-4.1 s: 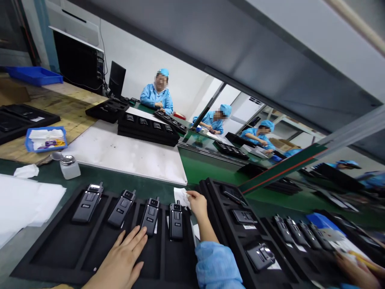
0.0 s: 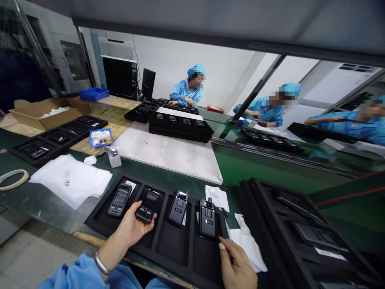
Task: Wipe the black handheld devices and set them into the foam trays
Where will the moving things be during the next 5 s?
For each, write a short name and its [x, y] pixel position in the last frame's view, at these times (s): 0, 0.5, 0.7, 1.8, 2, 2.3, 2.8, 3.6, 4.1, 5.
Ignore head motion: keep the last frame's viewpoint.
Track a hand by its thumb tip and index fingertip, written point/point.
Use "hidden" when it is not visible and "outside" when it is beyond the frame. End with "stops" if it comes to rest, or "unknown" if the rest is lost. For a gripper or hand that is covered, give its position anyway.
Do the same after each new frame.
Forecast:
black handheld device: [178, 209] [178, 209] [178, 209] [179, 218] stops
black handheld device: [207, 219] [207, 219] [207, 219] [207, 219] [207, 219] [207, 219] [207, 219] [211, 214] [213, 228] [208, 229]
left hand: [143, 202]/[150, 205] [135, 228]/[133, 218] [146, 233]/[142, 212] [176, 213]/[186, 218] [174, 213]/[184, 218] [177, 214]/[187, 224] [177, 218]/[189, 235] [159, 243]/[162, 233] [156, 246]/[162, 240] [150, 247]/[157, 238]
right hand: [223, 246]/[220, 239] [224, 246]/[220, 239] [224, 246]/[219, 239] [224, 247]/[218, 238] [224, 246]/[218, 237] [224, 247]/[218, 238] [224, 246]/[218, 238] [208, 221]/[219, 209] [224, 231]/[214, 227] [249, 229]/[250, 224]

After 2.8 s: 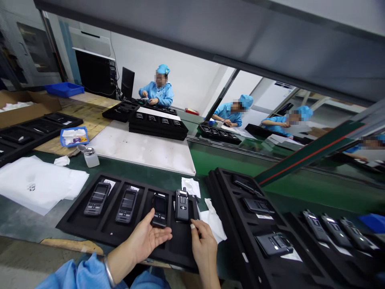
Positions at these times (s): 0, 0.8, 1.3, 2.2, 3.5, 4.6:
black handheld device: [182, 206] [185, 202] [186, 213] [182, 216] stops
small white wipe: [209, 204] [209, 204] [209, 204] [209, 202] [102, 192] [93, 197]
left hand: [155, 208]/[165, 222] [137, 232]/[141, 224] [135, 236]/[141, 229] [130, 239]/[137, 230] [87, 224]/[95, 210] [88, 224]/[98, 211]
right hand: [194, 226]/[191, 221] [182, 207]/[191, 196] [195, 213]/[186, 211] [214, 209]/[215, 206] [105, 193]/[98, 192] [100, 196]/[93, 197]

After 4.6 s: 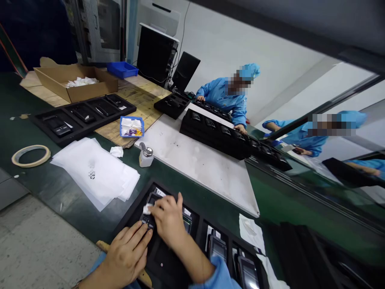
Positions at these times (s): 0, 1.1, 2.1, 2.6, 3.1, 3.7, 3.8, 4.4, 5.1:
small white wipe: [147, 209] [158, 200] [156, 196] [165, 227] [184, 217] [185, 246] [185, 229] [186, 232] [189, 221]
left hand: [144, 246]/[154, 232] [143, 245]/[154, 232] [144, 246]/[154, 233] [142, 245]/[153, 232] [178, 288]/[189, 260] outside/[189, 261] outside/[188, 260] outside/[189, 261] [176, 288]/[189, 261]
right hand: [155, 211]/[147, 209] [164, 210]/[156, 209] [160, 196]/[154, 197] [175, 228]/[167, 227] [189, 221]/[180, 218] [191, 238]/[180, 236] [192, 230]/[183, 229] [194, 232]/[182, 228] [195, 227]/[185, 224]

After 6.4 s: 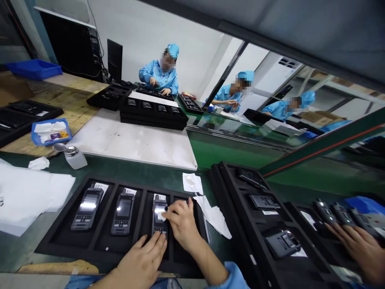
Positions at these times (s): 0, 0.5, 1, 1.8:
small white wipe: [161, 215] [162, 229] [158, 228] [183, 214]
left hand: [156, 265]/[166, 243] [155, 266]/[166, 243] [155, 266]/[166, 242] [187, 266]/[195, 249]
right hand: [170, 215]/[158, 214] [171, 222]/[159, 221] [167, 226]/[155, 227] [191, 217]/[181, 217]

